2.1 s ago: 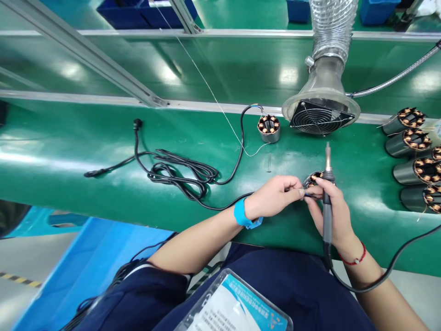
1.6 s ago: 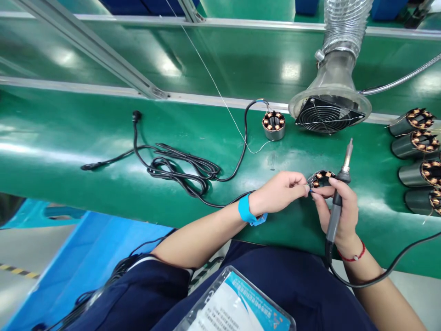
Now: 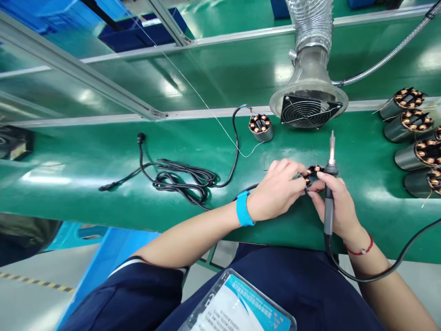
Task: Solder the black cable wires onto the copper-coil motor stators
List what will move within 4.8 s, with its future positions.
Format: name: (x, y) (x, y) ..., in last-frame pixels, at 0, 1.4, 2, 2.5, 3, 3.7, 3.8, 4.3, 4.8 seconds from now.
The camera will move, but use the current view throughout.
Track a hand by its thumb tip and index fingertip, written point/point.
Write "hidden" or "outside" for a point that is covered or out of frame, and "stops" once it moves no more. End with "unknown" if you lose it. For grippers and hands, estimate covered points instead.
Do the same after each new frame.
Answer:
gray soldering iron: (329, 193) (328, 192) (329, 193) (330, 176) (332, 180) (328, 175) (326, 176) (347, 185) outside
copper-coil motor stator: (314, 176) (313, 175) (313, 176) (311, 170) (318, 161) stops
black power cable: (181, 188) (184, 187) (185, 188) (178, 188) (176, 182) (186, 181) (186, 180) (201, 179) (228, 181)
left hand: (305, 188)/(301, 189) (294, 185)/(298, 189) (297, 185)/(299, 188) (300, 170)/(300, 172) (316, 175)/(312, 173) (305, 168)/(303, 173) (305, 168)/(304, 173) (301, 168)/(300, 171) (307, 168)/(309, 166)
right hand: (311, 192)/(316, 173) (305, 190)/(312, 167) (311, 192)/(314, 171) (314, 177)/(315, 161) (318, 177)/(319, 163) (316, 176)/(315, 159) (314, 175)/(314, 160) (334, 183)/(328, 168) outside

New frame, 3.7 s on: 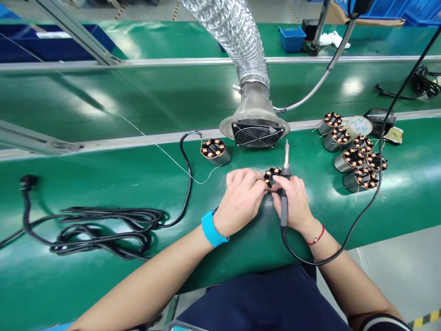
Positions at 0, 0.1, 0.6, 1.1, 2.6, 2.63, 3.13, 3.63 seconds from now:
gray soldering iron: (285, 190) (283, 191) (301, 196) outside (439, 167) (439, 167) (437, 167) (435, 166)
black power cable: (102, 241) (101, 241) (126, 233) (163, 228) (267, 198) stops
copper-coil motor stator: (349, 160) (349, 160) (349, 160) (349, 160) (341, 162) (341, 162) (333, 164) (330, 168)
left hand: (263, 187)/(263, 192) (263, 187)/(264, 192) (260, 188)/(260, 190) (264, 187)/(266, 185) (359, 156)/(350, 157) (359, 157)/(350, 157) (348, 160)/(339, 161) (343, 159)/(336, 164)
right hand: (275, 192)/(270, 178) (273, 192)/(269, 179) (291, 196)/(284, 183) (415, 201)/outside (423, 161)/outside (422, 161)/outside (421, 161)/outside (419, 161)/outside

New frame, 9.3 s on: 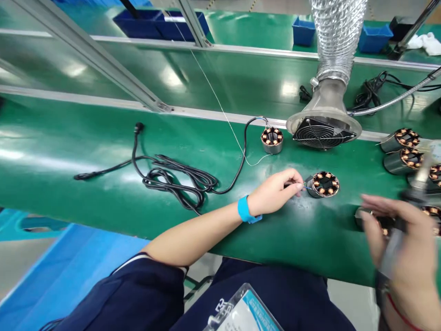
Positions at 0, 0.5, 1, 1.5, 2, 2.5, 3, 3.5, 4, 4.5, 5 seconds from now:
gray soldering iron: hidden (342, 198) (373, 248) (356, 253) (360, 231) (341, 206) (364, 212) (344, 203) stops
left hand: (302, 185)/(299, 189) (304, 185)/(301, 188) (300, 185)/(298, 187) (299, 184)/(297, 188) (300, 179)/(298, 181) (302, 179)/(298, 181) (305, 180)/(300, 186) (305, 185)/(303, 182) (304, 185)/(303, 180) (304, 186)/(304, 180) (303, 186)/(307, 191)

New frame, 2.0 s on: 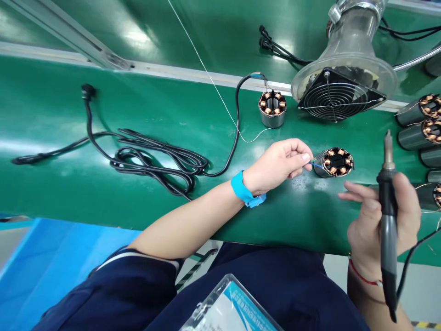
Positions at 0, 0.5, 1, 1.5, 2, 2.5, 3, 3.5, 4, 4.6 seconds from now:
gray soldering iron: (388, 216) (362, 187) (396, 195) (370, 185) (369, 186) (367, 182) (366, 182) (366, 181) (372, 183) (379, 189)
left hand: (310, 157)/(309, 159) (312, 157)/(310, 159) (317, 157)/(311, 165) (317, 164)/(315, 160) (314, 163)/(314, 158) (314, 164)/(316, 157) (315, 165)/(319, 170) (316, 164)/(318, 170) (313, 166)/(319, 170) (318, 164)/(323, 167)
right hand: (365, 200)/(393, 176) (334, 173)/(350, 153) (351, 183)/(392, 160) (333, 172)/(360, 151) (334, 171)/(361, 151) (331, 168)/(353, 147) (333, 167)/(352, 146) (330, 170)/(356, 146) (334, 169)/(366, 147) (341, 177)/(376, 153)

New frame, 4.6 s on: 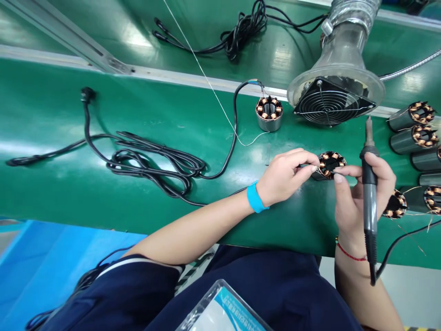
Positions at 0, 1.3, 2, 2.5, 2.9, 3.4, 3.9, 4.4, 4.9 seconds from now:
gray soldering iron: (369, 191) (333, 182) (322, 180) (333, 180) (341, 182) (368, 196) (347, 187) (349, 189) (370, 199)
copper-coil motor stator: (330, 165) (323, 167) (321, 165) (325, 164) (328, 164) (329, 168) stops
left hand: (312, 168)/(318, 170) (308, 173)/(309, 178) (311, 171)/(309, 178) (312, 172)/(309, 179) (315, 172)/(313, 179) (316, 170)/(311, 177) (313, 172)/(312, 180) (320, 176)/(311, 179) (317, 173)/(307, 178)
right hand: (334, 180)/(366, 157) (319, 176)/(317, 160) (315, 175)/(308, 159) (322, 173)/(319, 160) (332, 171)/(338, 155) (339, 186)/(356, 171) (320, 177)/(333, 158) (324, 177)/(335, 160) (342, 186)/(361, 168)

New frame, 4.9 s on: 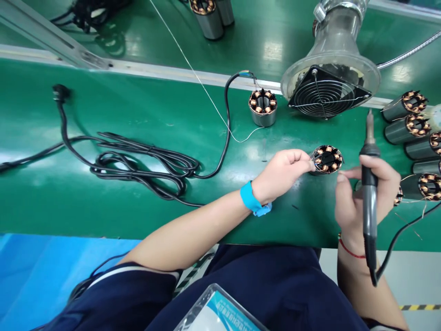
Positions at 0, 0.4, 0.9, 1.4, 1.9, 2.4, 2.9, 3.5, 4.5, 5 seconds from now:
gray soldering iron: (369, 188) (356, 191) (365, 187) (366, 192) (357, 190) (360, 177) (356, 176) (355, 174) (350, 173) (351, 174)
left hand: (315, 166)/(306, 171) (315, 162)/(310, 172) (307, 173)/(306, 159) (297, 202)/(298, 206) (316, 185)/(308, 180) (313, 164)/(307, 174) (312, 165)/(308, 175) (311, 166)/(308, 175) (304, 171)/(303, 174) (306, 172)/(304, 174)
right hand: (341, 177)/(360, 157) (331, 186)/(345, 169) (342, 178)/(359, 162) (329, 191)/(359, 174) (323, 189)/(348, 168) (327, 170)/(354, 151) (324, 169)/(349, 148) (323, 164)/(343, 141) (316, 170)/(339, 142) (314, 172)/(341, 143)

